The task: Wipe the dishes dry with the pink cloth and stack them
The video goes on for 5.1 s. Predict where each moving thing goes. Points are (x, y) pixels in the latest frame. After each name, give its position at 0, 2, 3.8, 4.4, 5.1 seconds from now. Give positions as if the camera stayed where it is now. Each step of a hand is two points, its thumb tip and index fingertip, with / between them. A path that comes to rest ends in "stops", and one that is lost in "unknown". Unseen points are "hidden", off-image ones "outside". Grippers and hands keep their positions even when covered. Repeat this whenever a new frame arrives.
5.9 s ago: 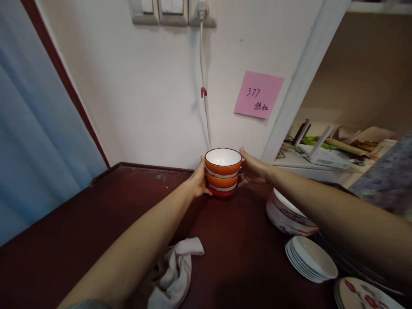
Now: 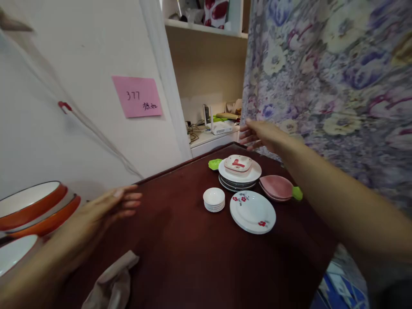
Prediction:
stack of small white saucers: (214, 199) (214, 199) outside outside outside
left hand: (125, 190)/(135, 189) (190, 198)/(187, 194) outside unknown
right hand: (246, 121)/(240, 132) (236, 211)/(227, 204) outside outside (276, 209)/(278, 218)

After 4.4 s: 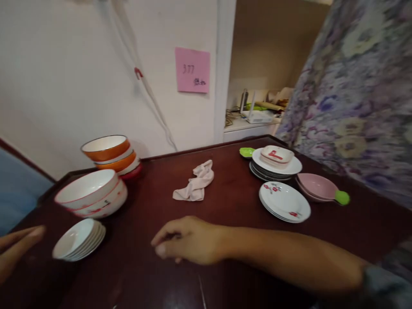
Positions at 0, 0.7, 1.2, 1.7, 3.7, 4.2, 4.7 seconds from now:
white plates with red flowers: (284, 201) (284, 201) (280, 205) (212, 216) hidden hidden (39, 252)
pink radish-shaped dishes with green handles: (319, 187) (319, 187) (319, 187) (319, 187) (319, 187) (315, 183) (253, 217)
right hand: (156, 252)/(150, 248) (312, 202)/(310, 212) (293, 205)/(298, 215) (223, 212)/(232, 213) (289, 190)/(277, 185) (320, 184)/(319, 186) (254, 209)/(248, 211)

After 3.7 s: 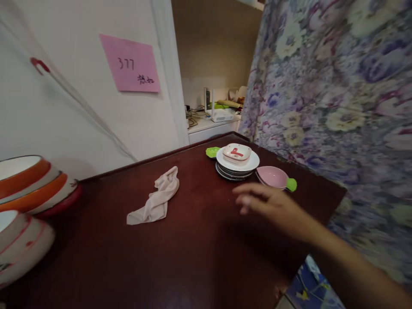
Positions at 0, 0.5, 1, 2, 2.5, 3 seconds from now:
pale pink cloth: (158, 198) (158, 198) (158, 198) (158, 198) (180, 215) (271, 210)
pink radish-shaped dishes with green handles: (274, 178) (272, 177) (218, 229) hidden outside outside
right hand: (244, 197)/(234, 191) (275, 178)/(275, 179) (217, 221)/(214, 222) outside (188, 208)/(181, 206) (275, 174)/(270, 173)

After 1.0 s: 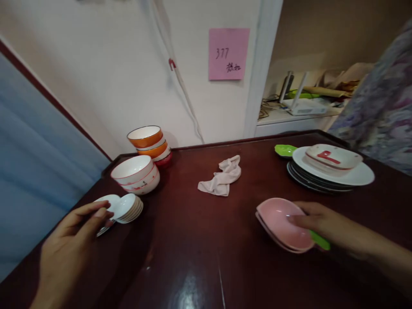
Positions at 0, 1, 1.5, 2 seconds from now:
pale pink cloth: (222, 178) (222, 178) (241, 195) (387, 241)
pink radish-shaped dishes with green handles: (285, 225) (93, 250) (117, 221) (117, 221)
right hand: (289, 216)/(280, 217) (123, 233)/(125, 233) (252, 192)/(244, 187) outside/(402, 193)

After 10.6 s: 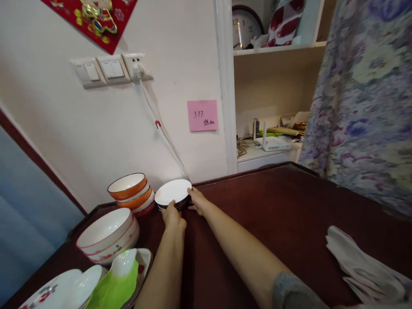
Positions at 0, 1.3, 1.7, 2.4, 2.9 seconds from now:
stack of dark plates with white top plate: (173, 195) (181, 200) stops
right hand: (188, 188)/(188, 186) (295, 271)/outside (235, 163)/(230, 197) (209, 172)/(211, 197) (288, 240)/(274, 220)

